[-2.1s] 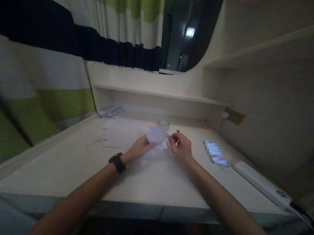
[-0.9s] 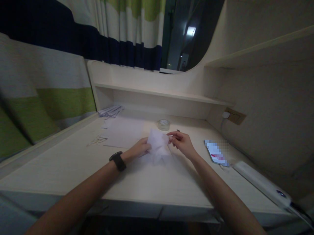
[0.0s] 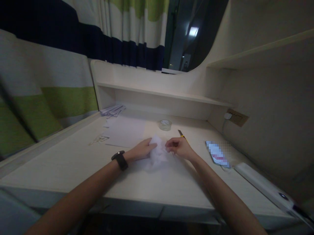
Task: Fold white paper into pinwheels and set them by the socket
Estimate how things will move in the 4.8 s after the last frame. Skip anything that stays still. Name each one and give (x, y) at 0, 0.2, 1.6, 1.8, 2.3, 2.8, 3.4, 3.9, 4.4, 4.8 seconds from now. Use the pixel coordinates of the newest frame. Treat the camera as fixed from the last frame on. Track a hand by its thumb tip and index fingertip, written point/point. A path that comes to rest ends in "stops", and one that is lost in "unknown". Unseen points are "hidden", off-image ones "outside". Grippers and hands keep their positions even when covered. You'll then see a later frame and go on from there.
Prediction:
white paper pinwheel: (158, 153) (158, 152) (155, 156) (155, 153) (157, 148) (154, 149) (154, 150) (155, 147) (160, 139) (156, 141)
left hand: (158, 145)/(159, 146) (157, 146)/(159, 146) (154, 139)/(155, 144) (154, 137)/(153, 138) (158, 147)/(157, 149) (156, 147)/(154, 150) (155, 149)/(152, 154) (151, 137)/(149, 140) (161, 145)/(157, 136) (156, 139)/(157, 141)
right hand: (166, 149)/(166, 147) (166, 149)/(165, 146) (165, 149)/(157, 148) (167, 147)/(158, 146) (167, 146)/(159, 143) (152, 157)/(154, 153) (156, 160)/(157, 156) (157, 151)/(160, 151) (165, 139)/(166, 141) (164, 142)/(165, 136)

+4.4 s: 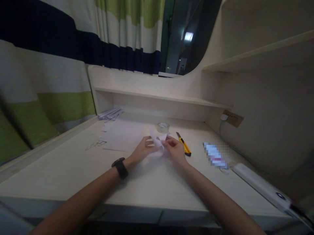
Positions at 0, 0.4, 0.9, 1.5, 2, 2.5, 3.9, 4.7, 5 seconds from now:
white paper pinwheel: (158, 142) (154, 144) (154, 140) (156, 148) (154, 145) (152, 149) (151, 153) (154, 150) (155, 151)
left hand: (158, 148)/(155, 139) (154, 142)/(154, 144) (153, 138)/(151, 137) (149, 127)/(149, 122) (152, 133)/(157, 136) (144, 150)/(148, 150) (147, 158)/(148, 157) (152, 153)/(151, 156) (152, 153)/(152, 155)
right hand: (163, 141)/(164, 144) (162, 145)/(163, 139) (160, 143)/(160, 137) (162, 156)/(164, 156) (167, 150)/(164, 152) (161, 155)/(159, 152) (157, 161)/(154, 160) (160, 146)/(157, 143) (158, 146)/(154, 141)

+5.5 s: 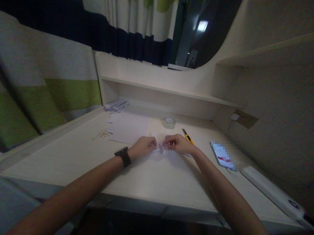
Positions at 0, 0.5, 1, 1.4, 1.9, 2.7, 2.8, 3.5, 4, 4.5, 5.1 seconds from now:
left hand: (156, 148)/(156, 148) (157, 148)/(160, 148) (162, 144)/(163, 144) (160, 144)/(162, 143) (160, 144)/(162, 144) (161, 145)/(162, 144) (161, 144)/(162, 144) (160, 145)/(162, 144) (160, 144)/(161, 143) (162, 142)/(162, 142) (160, 141)/(160, 140)
right hand: (165, 148)/(163, 146) (167, 149)/(164, 145) (169, 149)/(170, 146) (169, 148)/(170, 144) (169, 148)/(170, 145) (167, 150)/(166, 145) (167, 150)/(165, 145) (166, 149)/(165, 145) (164, 147)/(165, 145) (164, 146)/(163, 143) (164, 144)/(164, 140)

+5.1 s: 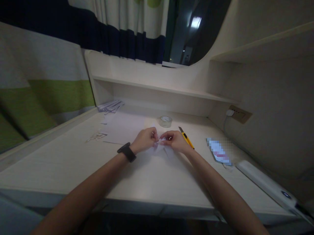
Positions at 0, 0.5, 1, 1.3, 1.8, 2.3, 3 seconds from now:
white paper pinwheel: (160, 145) (161, 144) (162, 134) (160, 134) (160, 134) (159, 131) (162, 131)
left hand: (156, 140)/(156, 140) (157, 141)/(158, 139) (159, 129)/(151, 120) (162, 136)/(160, 131) (161, 132)/(159, 133) (160, 132)/(159, 129) (149, 126)/(156, 129)
right hand: (160, 143)/(161, 140) (161, 142)/(162, 138) (164, 135)/(167, 131) (161, 138)/(164, 133) (162, 138)/(163, 134) (164, 134)/(164, 133) (169, 131)/(168, 132)

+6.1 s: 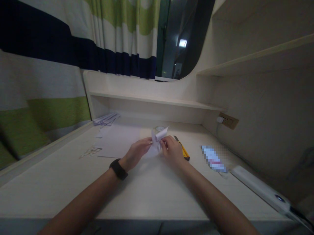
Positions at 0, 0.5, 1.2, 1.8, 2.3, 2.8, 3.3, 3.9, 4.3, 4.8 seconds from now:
white paper pinwheel: (158, 139) (155, 144) (156, 142) (155, 142) (154, 146) (155, 144) (162, 142) (188, 133) (185, 134) (167, 146)
rolled white paper stick: hidden hidden hidden hidden hidden hidden hidden hidden (170, 147) (153, 144)
left hand: (152, 142)/(157, 139) (153, 142)/(153, 144) (153, 142)/(151, 148) (154, 145)/(152, 149) (154, 143)/(153, 150) (153, 141)/(150, 149) (158, 138)/(155, 146) (174, 161)/(176, 160) (164, 154)/(170, 153) (156, 144)/(158, 141)
right hand: (163, 143)/(161, 144) (160, 143)/(160, 144) (158, 147)/(158, 149) (157, 148)/(156, 148) (157, 148)/(155, 149) (158, 148)/(155, 149) (166, 147)/(162, 150) (188, 138)/(187, 140) (185, 138)/(182, 139) (171, 148)/(167, 147)

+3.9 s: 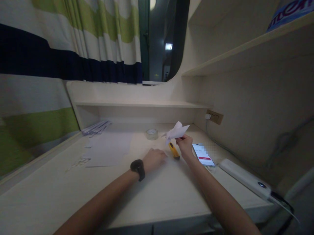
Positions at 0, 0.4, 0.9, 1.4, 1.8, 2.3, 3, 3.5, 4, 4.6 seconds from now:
white paper pinwheel: (176, 133) (174, 134) (157, 147) (156, 149) (156, 150) (155, 153) (156, 152) (158, 150) stops
rolled white paper stick: hidden (160, 149) (143, 147) (142, 156) (142, 159) (141, 167) (140, 167) (145, 161) hidden hidden
left hand: (166, 161)/(168, 160) (155, 156)/(161, 154) (145, 147)/(147, 144) (150, 153)/(153, 146) (150, 151)/(154, 148) (150, 154)/(154, 151) (151, 155)/(155, 151) (152, 153)/(154, 148) (151, 153)/(155, 151) (151, 157)/(154, 154)
right hand: (176, 137)/(176, 140) (174, 138)/(172, 139) (161, 150)/(157, 149) (160, 150)/(157, 151) (160, 152)/(158, 153) (160, 154)/(158, 156) (160, 155)/(158, 157) (156, 157)/(156, 158) (161, 154)/(159, 156) (160, 156)/(158, 159)

